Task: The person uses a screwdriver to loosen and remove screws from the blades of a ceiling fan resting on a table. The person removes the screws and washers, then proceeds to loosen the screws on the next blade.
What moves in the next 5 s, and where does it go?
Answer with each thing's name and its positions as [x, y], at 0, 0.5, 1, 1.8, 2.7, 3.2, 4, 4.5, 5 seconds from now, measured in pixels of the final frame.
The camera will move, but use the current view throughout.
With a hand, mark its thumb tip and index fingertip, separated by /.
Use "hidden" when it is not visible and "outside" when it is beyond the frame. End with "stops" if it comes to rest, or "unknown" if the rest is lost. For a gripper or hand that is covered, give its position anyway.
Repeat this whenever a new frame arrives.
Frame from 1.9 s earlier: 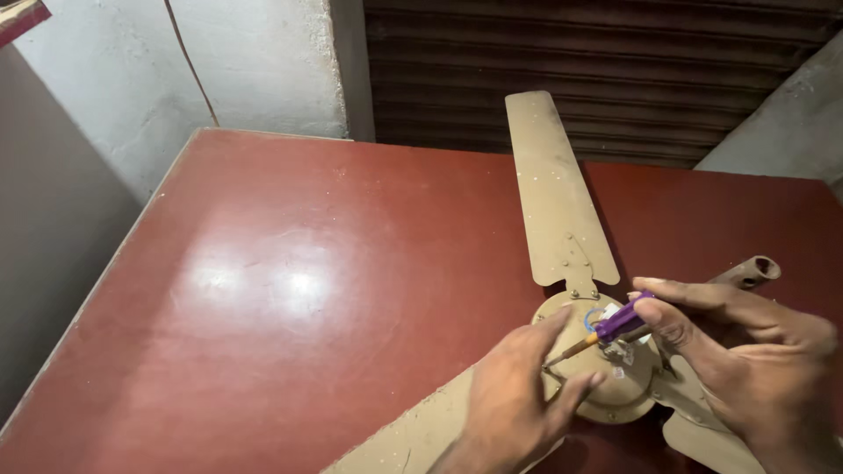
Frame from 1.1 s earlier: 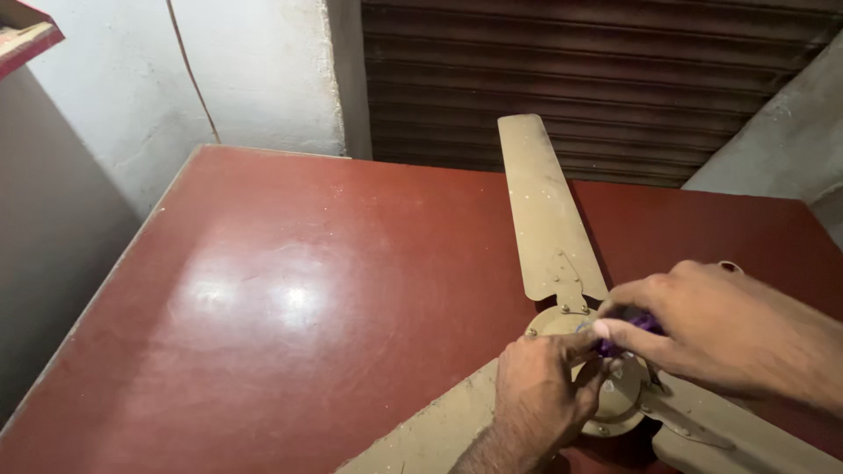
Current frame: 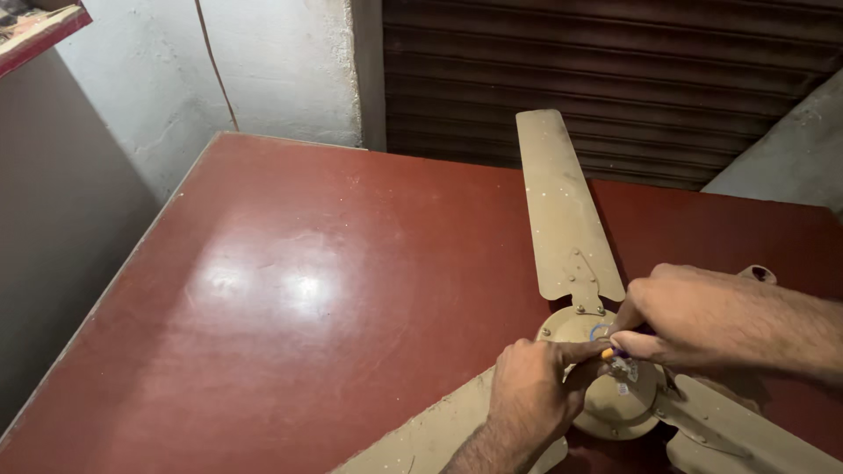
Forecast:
purple-handled screwdriver: [611, 353] [611, 355] [610, 357] [608, 356] [625, 352] [632, 356] [633, 353] [634, 353] [640, 353]
left hand: [606, 366]/[611, 343] [583, 452]/[515, 340] [549, 465]/[481, 351] [598, 373]/[593, 355] [594, 380]/[578, 367] [701, 449]/[697, 464] [594, 375]/[603, 359] [636, 389]/[657, 412] [599, 364]/[634, 369]
right hand: [619, 338]/[626, 340] [617, 345]/[628, 346] [616, 354]/[628, 351] [614, 355]/[621, 351] [664, 334]/[674, 320] [676, 341]/[682, 324] [669, 340]/[671, 325] [669, 338]/[670, 317] [677, 342]/[676, 320]

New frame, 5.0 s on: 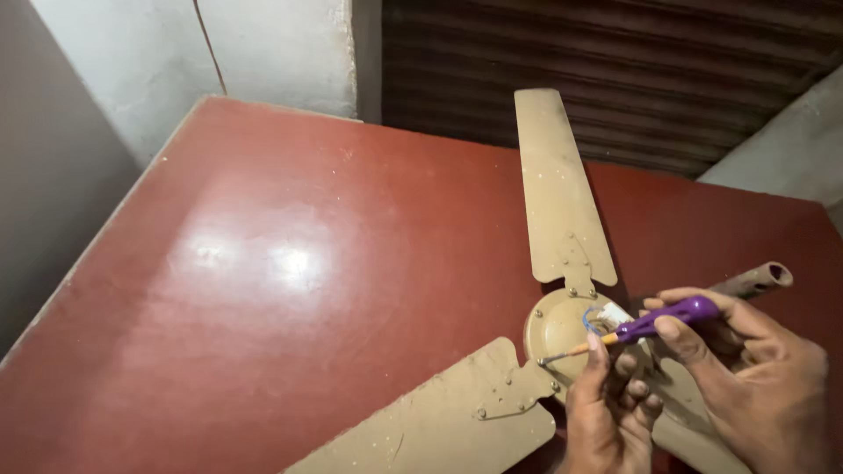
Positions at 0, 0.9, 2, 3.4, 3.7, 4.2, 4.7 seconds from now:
purple-handled screwdriver: [624, 333] [630, 321] [604, 312] [601, 305] [601, 298] [599, 307] [604, 308]
left hand: [583, 343]/[617, 349] [648, 333]/[627, 299] [622, 320]/[605, 292] [616, 319]/[597, 298] [620, 311]/[596, 293] [619, 313]/[602, 301] [623, 325]/[608, 298]
right hand: [664, 323]/[664, 301] [649, 312]/[642, 288] [603, 308]/[611, 274] [612, 296]/[614, 264] [612, 294]/[623, 254] [609, 288]/[615, 264] [617, 292]/[619, 266]

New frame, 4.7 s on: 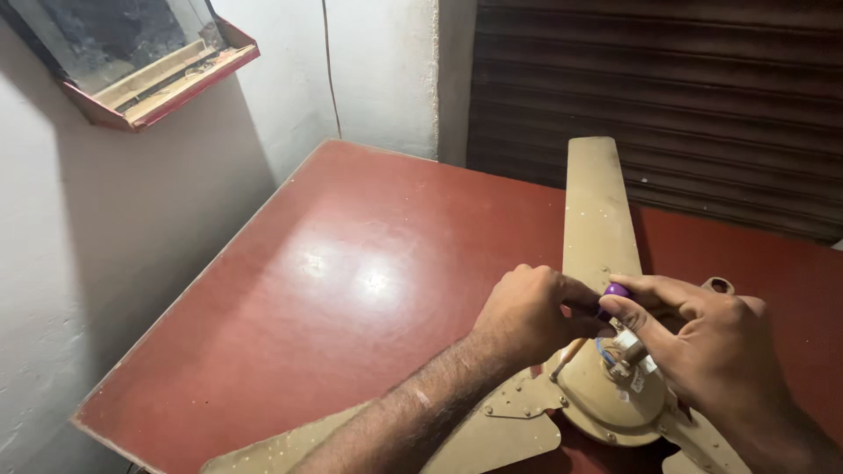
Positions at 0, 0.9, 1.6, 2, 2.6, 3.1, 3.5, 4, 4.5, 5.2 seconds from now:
left hand: [605, 333]/[601, 312] [602, 414]/[575, 307] [382, 429]/[385, 386] [383, 425]/[386, 377] [389, 440]/[386, 377] [388, 429]/[386, 371] [390, 445]/[384, 377] [393, 453]/[385, 377] [390, 462]/[384, 380] [388, 448]/[386, 380]
right hand: [607, 306]/[617, 287] [614, 308]/[627, 289] [617, 302]/[630, 286] [622, 302]/[634, 286] [617, 307]/[615, 283] [607, 298]/[613, 295] [604, 300]/[612, 290] [607, 300]/[610, 293] [622, 302]/[615, 284] [590, 290]/[616, 317]

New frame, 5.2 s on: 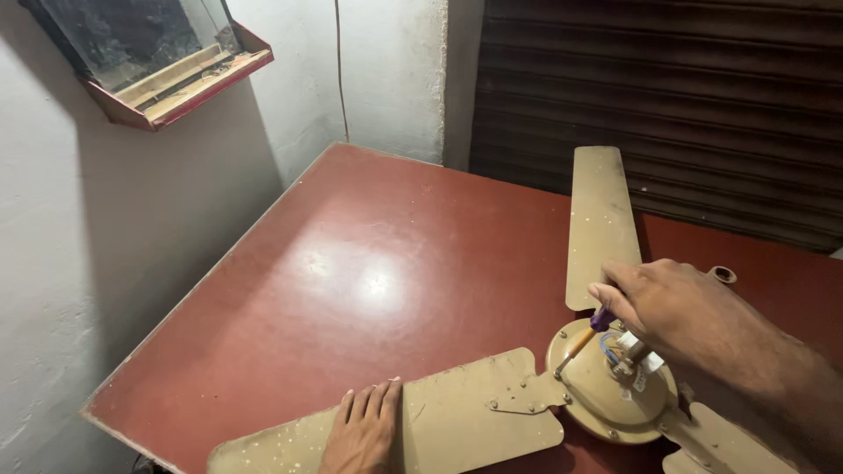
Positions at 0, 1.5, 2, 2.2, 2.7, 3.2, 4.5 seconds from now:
left hand: [392, 449]/[390, 382] [391, 424]/[391, 375] [393, 423]/[388, 373] [393, 425]/[387, 374] [391, 427]/[390, 374] [386, 426]/[388, 376] [388, 419]/[388, 378]
right hand: [596, 293]/[621, 320] [601, 291]/[620, 313] [614, 300]/[619, 307] [606, 314]/[612, 309] [590, 310]/[615, 321] [596, 301]/[616, 322] [597, 304]/[630, 328]

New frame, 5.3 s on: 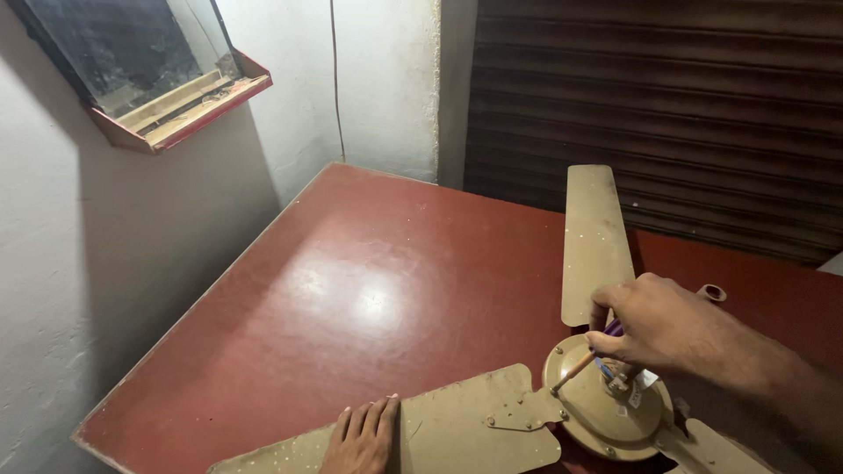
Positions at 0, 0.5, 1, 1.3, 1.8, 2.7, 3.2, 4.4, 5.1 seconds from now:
right hand: [593, 338]/[605, 330] [592, 328]/[607, 337] [592, 341]/[604, 335] [596, 347]/[605, 331] [586, 322]/[622, 352] [590, 342]/[602, 334] [591, 350]/[597, 340] [596, 351]/[602, 345] [577, 327]/[595, 334]

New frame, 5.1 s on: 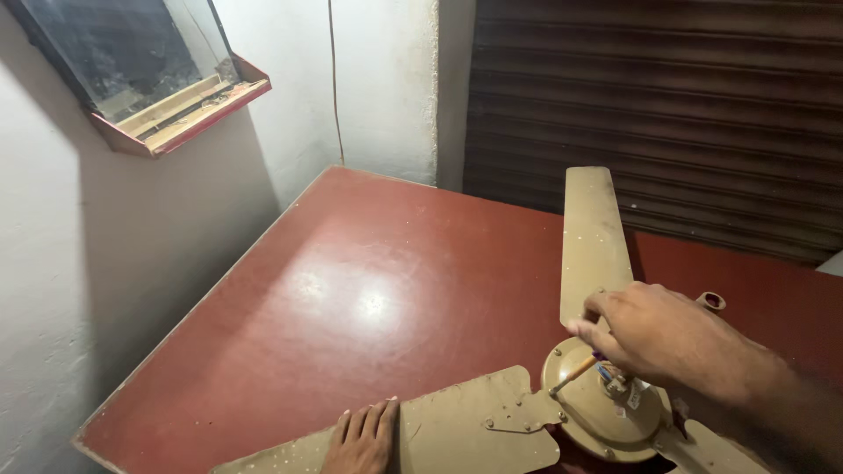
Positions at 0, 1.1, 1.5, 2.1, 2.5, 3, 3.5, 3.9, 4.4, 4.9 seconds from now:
right hand: [576, 329]/[594, 336] [594, 353]/[592, 332] [584, 326]/[595, 331] [595, 342]/[590, 326] [589, 354]/[590, 331] [590, 334]/[600, 339] [593, 347]/[597, 338] [590, 356]/[581, 333] [576, 331]/[591, 335] [594, 339]/[589, 331]

